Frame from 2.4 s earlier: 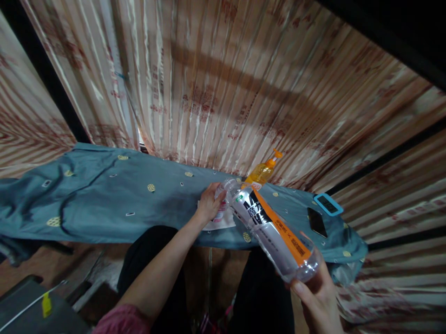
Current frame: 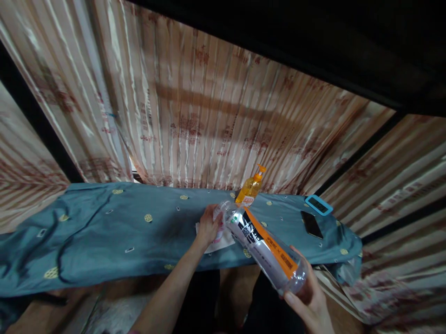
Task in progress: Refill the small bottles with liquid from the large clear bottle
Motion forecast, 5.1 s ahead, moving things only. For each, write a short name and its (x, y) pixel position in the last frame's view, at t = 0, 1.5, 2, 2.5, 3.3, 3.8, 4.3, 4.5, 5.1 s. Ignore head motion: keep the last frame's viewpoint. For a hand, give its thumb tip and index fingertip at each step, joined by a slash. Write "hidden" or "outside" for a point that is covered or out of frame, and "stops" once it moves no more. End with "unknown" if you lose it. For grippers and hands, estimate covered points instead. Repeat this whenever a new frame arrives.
right hand: (285, 284)/(291, 251) (293, 282)/(297, 251) (292, 281)/(297, 249) (292, 283)/(297, 248) (292, 289)/(296, 248) (290, 289)/(296, 248) (289, 296)/(298, 248) (289, 289)/(300, 247) (288, 275)/(297, 249)

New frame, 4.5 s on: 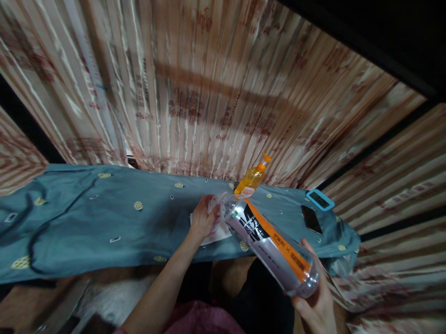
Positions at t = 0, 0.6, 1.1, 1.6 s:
right hand: (292, 295)/(305, 246) (294, 282)/(301, 248) stops

